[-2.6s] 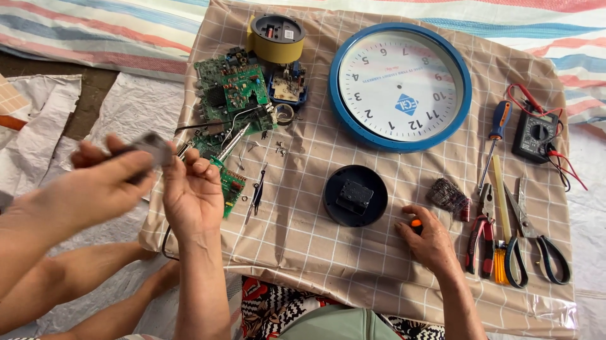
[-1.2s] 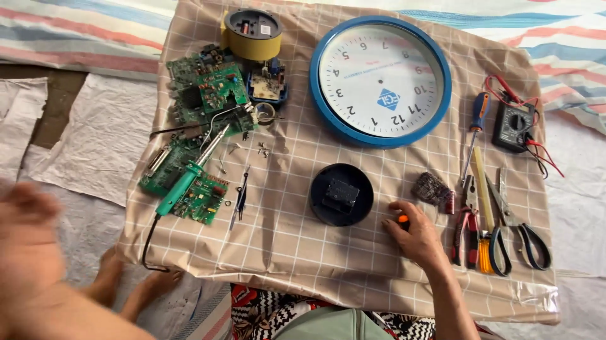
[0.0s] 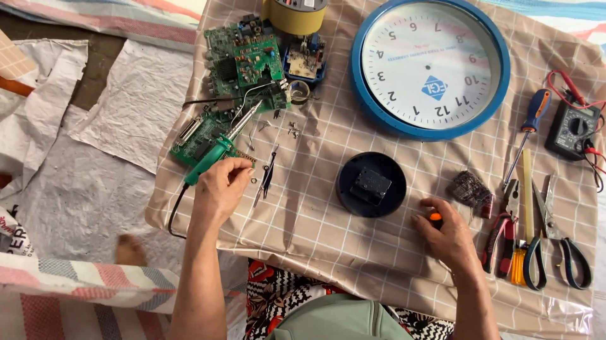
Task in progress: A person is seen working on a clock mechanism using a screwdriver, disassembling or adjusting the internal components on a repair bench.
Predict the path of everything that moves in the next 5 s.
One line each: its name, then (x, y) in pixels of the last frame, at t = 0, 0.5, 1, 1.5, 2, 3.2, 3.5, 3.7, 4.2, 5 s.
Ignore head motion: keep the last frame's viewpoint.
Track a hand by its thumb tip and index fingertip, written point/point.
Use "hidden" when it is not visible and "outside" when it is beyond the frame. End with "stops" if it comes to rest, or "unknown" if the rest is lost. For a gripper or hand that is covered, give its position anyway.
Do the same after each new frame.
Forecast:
orange and black screwdriver: (437, 220) (434, 221) (421, 213) (433, 176) (423, 160) (421, 162) (423, 161) (437, 169) (424, 158) (426, 157)
left hand: (250, 171)/(249, 165) (323, 174)/(320, 168) (352, 182)/(339, 162) (349, 206)/(341, 187) (349, 210)/(345, 193) stops
right hand: (412, 220)/(418, 203) (411, 217)/(419, 201) (402, 210)/(409, 194) (428, 177)/(430, 164) (422, 164)/(423, 156) (421, 167)/(420, 154) (420, 165)/(421, 151) (435, 172)/(433, 157) (420, 162)/(423, 155) (422, 163)/(432, 158)

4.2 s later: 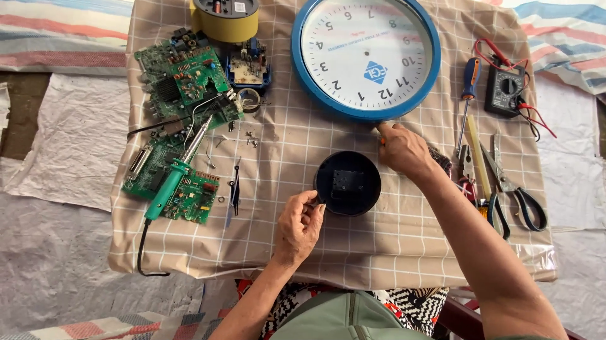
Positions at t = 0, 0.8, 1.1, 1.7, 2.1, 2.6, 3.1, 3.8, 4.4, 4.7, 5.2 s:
small round black clock: (347, 183) (347, 183) (347, 183) (347, 183) (347, 183) (347, 183) (354, 181) (357, 194) (358, 197) stops
orange and black screwdriver: (383, 142) (385, 140) (377, 130) (335, 178) (447, 243) (415, 209) (395, 190) (376, 206) (374, 202) (374, 201) (415, 199)
left hand: (321, 207)/(314, 195) (322, 205)/(315, 194) (321, 206)/(315, 196) (316, 212)/(314, 213) (306, 215)/(301, 208) (305, 200)/(300, 187) (332, 190)/(315, 172) (341, 189)/(329, 173) (363, 224)/(334, 183) (360, 219)/(351, 179) (363, 217)/(352, 183)
right hand: (379, 147)/(381, 139) (382, 147)/(391, 140) (370, 141)/(378, 138) (277, 193)/(274, 181) (420, 244)/(420, 239) (391, 206)/(393, 193) (379, 190)/(378, 175) (368, 210)/(358, 181) (366, 205)/(355, 181) (366, 206)/(354, 183) (390, 202)/(390, 174)

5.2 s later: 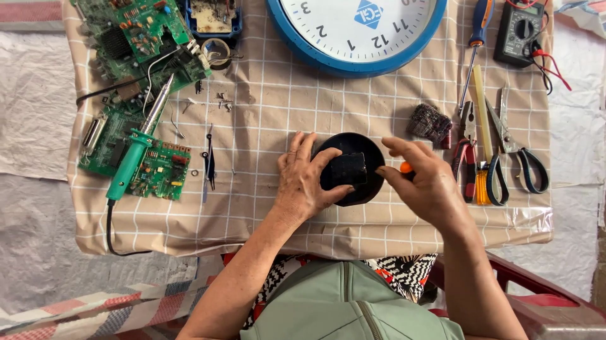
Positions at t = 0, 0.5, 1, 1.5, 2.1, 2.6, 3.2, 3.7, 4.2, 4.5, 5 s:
orange and black screwdriver: (407, 170) (405, 178) (485, 179) (451, 158) (439, 178) (432, 159) (414, 161) (421, 157) (425, 157) (429, 159) (429, 161)
left hand: (350, 190)/(338, 153) (362, 188)/(358, 150) stops
right hand: (380, 173)/(381, 142) (383, 176)/(389, 155) (553, 154)/(514, 161) (506, 134)/(464, 141) (476, 173)/(425, 174) (478, 155)/(442, 150) (432, 163)/(421, 153) (449, 159)/(436, 139) (428, 167)/(442, 146) (440, 166)/(434, 142) (451, 169)/(435, 144)

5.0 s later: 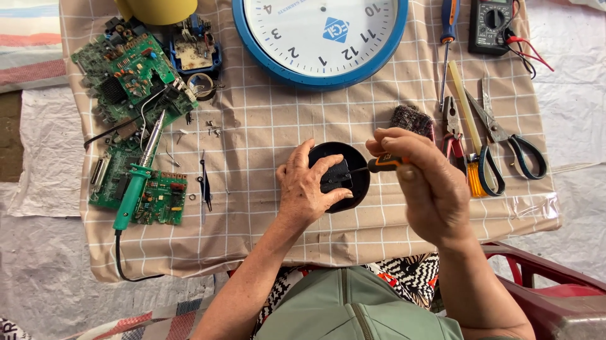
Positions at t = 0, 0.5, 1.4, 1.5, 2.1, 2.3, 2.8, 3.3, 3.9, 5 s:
orange and black screwdriver: (384, 163) (378, 170) (395, 154) (392, 161) (390, 175) (395, 167) (412, 167) (378, 174) (356, 179) (338, 185)
left hand: (348, 195)/(339, 159) (348, 195)/(339, 159) (349, 196)/(338, 159) (348, 196)/(338, 159) (349, 198)/(339, 161) (348, 198)/(340, 161) (347, 198)/(340, 162) (335, 200)/(318, 159) (336, 197)/(321, 163) (335, 195)/(321, 163)
right hand: (404, 168)/(388, 146) (378, 185)/(384, 156) (394, 161)/(403, 136) (383, 171)/(399, 142) (392, 188)/(402, 158) (406, 177)/(412, 149) (433, 178)/(449, 148) (394, 186)/(404, 158) (369, 189)/(370, 162) (342, 198)/(340, 172)

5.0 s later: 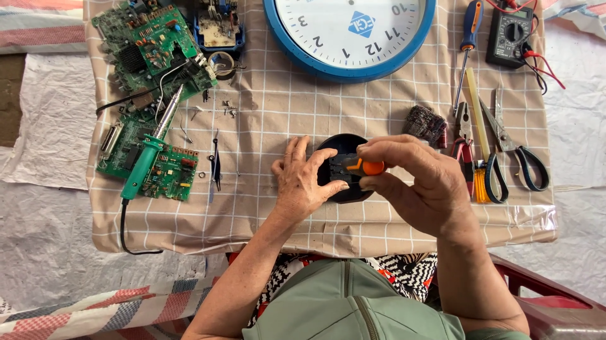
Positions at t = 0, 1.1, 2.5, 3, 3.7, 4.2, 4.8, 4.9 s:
orange and black screwdriver: (364, 166) (371, 169) (366, 154) (366, 159) (437, 174) (463, 183) (391, 177) (394, 178)
left hand: (345, 185)/(334, 152) (344, 185)/(333, 153) (345, 186)/(334, 152) (345, 186)/(334, 152) (347, 196)/(324, 146) (324, 173)/(314, 147) (327, 172)/(313, 150) (331, 174)/(311, 150)
right hand: (366, 179)/(368, 154) (376, 178)/(363, 151) (357, 166)/(368, 136) (358, 171)/(369, 141) (448, 181)/(480, 150) (454, 180)/(468, 150) (373, 177)/(377, 164) (375, 179)/(378, 164)

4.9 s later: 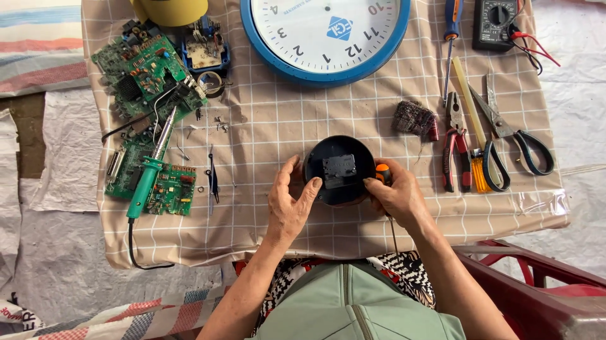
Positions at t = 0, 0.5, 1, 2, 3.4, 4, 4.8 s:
small round black clock: (339, 170) (336, 172) (328, 166) (322, 156) (329, 149) (330, 147) (330, 137)
orange and black screwdriver: (384, 178) (386, 182) (332, 203) (328, 193) (371, 180) (368, 180) (351, 175)
left hand: (319, 180)/(299, 157) (322, 176)/(313, 164) (319, 167)/(312, 168) (295, 155)/(303, 160) (315, 146)/(306, 140) (319, 139)/(308, 132) (268, 125)/(329, 121)
right hand: (365, 180)/(368, 165) (369, 182)/(377, 165) (334, 209)/(330, 185) (329, 196)/(319, 168) (355, 162)/(363, 164) (355, 155)/(360, 163) (345, 175)/(334, 154)

